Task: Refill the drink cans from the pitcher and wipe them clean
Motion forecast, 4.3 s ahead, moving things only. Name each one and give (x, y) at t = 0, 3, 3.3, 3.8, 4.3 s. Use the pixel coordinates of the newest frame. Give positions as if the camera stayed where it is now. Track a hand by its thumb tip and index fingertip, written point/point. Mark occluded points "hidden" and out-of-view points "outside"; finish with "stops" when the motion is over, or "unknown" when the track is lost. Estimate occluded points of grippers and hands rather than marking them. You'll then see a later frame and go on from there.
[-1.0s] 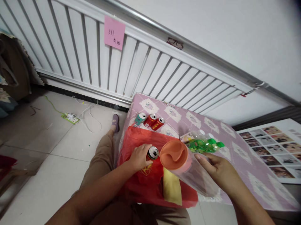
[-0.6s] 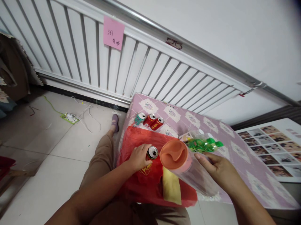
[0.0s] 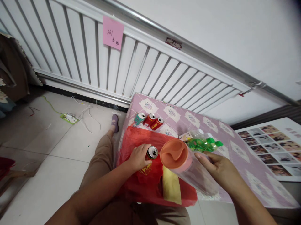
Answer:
clear pitcher with orange lid: (187, 167) (189, 148) (181, 139) (179, 141) (179, 141)
yellow cloth: (172, 186) (172, 186) (172, 186) (172, 186) (170, 177)
right hand: (194, 153)/(201, 165) (217, 149)/(214, 157) (202, 147)/(197, 153) (190, 159)/(187, 156) (165, 183)/(170, 171)

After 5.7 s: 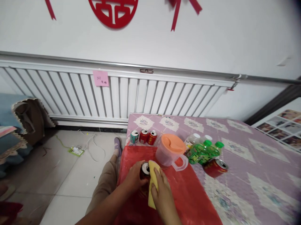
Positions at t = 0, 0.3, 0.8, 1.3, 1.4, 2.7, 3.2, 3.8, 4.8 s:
yellow cloth: (153, 182) (153, 182) (153, 183) (153, 184) (153, 185) (155, 188) (155, 189) (155, 189) (156, 178)
right hand: (155, 183)/(154, 168) (155, 182)/(155, 168) (155, 183)/(155, 169) (155, 185)/(155, 171) (155, 185)/(155, 171) (157, 191)/(157, 175) (157, 191)/(157, 175) (155, 190)/(156, 175) (161, 191)/(151, 175)

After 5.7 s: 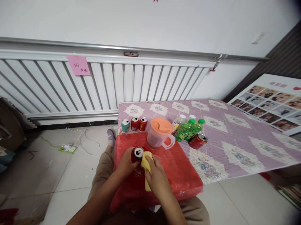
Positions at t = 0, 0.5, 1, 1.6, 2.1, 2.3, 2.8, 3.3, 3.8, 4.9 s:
yellow cloth: (147, 166) (147, 166) (147, 161) (144, 164) (157, 169) (159, 168) (153, 165) (150, 180) (151, 183) (149, 180)
left hand: (137, 161)/(135, 148) (136, 161)/(137, 147) (138, 162)/(138, 148) (138, 160)/(138, 149) (140, 161)/(138, 146) (139, 161)/(138, 146) (144, 165)/(143, 149) (142, 159)/(138, 144) (143, 164)/(141, 144) (145, 161)/(138, 143)
right hand: (150, 171)/(146, 157) (150, 170)/(147, 157) (151, 170)/(144, 156) (151, 179)/(140, 162) (162, 173)/(157, 159) (164, 171)/(161, 158) (153, 168)/(151, 154) (154, 167)/(153, 157) (154, 169)/(149, 160) (153, 166)/(152, 157)

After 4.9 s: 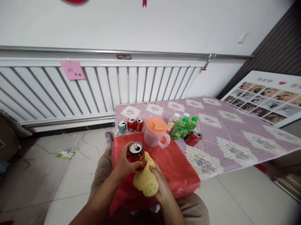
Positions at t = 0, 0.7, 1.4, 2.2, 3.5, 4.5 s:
red drink can: (136, 156) (140, 160) (134, 151) (140, 157) (128, 147) (144, 160)
yellow cloth: (146, 179) (149, 176) (146, 168) (148, 179) (143, 185) (163, 167)
left hand: (141, 161)/(133, 143) (139, 167)/(140, 149) (138, 155)/(128, 140) (139, 164)/(139, 145) (134, 152)/(124, 138) (145, 168)/(142, 149)
right hand: (149, 165)/(148, 156) (150, 164)/(152, 154) (146, 166)/(150, 154) (151, 164)/(150, 156) (150, 174)/(144, 163) (160, 174)/(161, 159)

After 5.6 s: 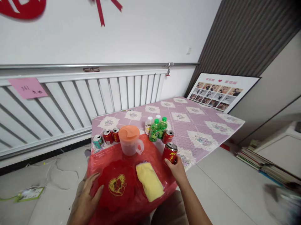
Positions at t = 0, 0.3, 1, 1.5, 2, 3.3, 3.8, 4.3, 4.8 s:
red drink can: (170, 154) (165, 144) (162, 141) (161, 141) (161, 139) (158, 138) stops
left hand: (101, 184)/(99, 174) (99, 185)/(97, 176) (99, 186)/(98, 178) (101, 186)/(100, 178) (103, 185)/(101, 177) (88, 211)/(90, 199) (85, 167)/(86, 161) (80, 157)/(81, 156) (82, 151)/(83, 151)
right hand: (166, 157)/(171, 154) (161, 149)/(167, 145) (158, 146)/(163, 141) (160, 145)/(162, 146) (160, 145)/(161, 146) (156, 188)/(157, 182) (146, 198)/(148, 191) (106, 155)/(103, 147) (112, 131)/(113, 126)

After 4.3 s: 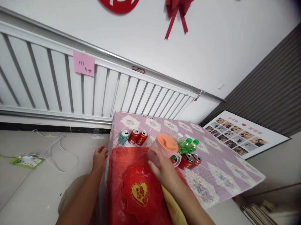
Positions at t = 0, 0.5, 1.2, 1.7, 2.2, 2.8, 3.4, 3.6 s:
red drink can: (142, 138) (142, 137) (144, 135) (140, 158) (139, 176) (142, 178) (144, 175) (143, 175)
left hand: (107, 148)/(105, 146) (110, 142)/(108, 142) (111, 143)/(109, 142) (111, 146)/(108, 144) (126, 171)/(125, 162) (127, 175)/(130, 166) (125, 169)/(128, 163) (125, 170)/(128, 164)
right hand: (151, 160)/(149, 149) (142, 133)/(143, 129) (145, 137)/(144, 130) (148, 163)/(140, 147) (149, 184)/(135, 166) (141, 187)/(152, 165) (142, 180)/(149, 165) (141, 181)/(147, 165)

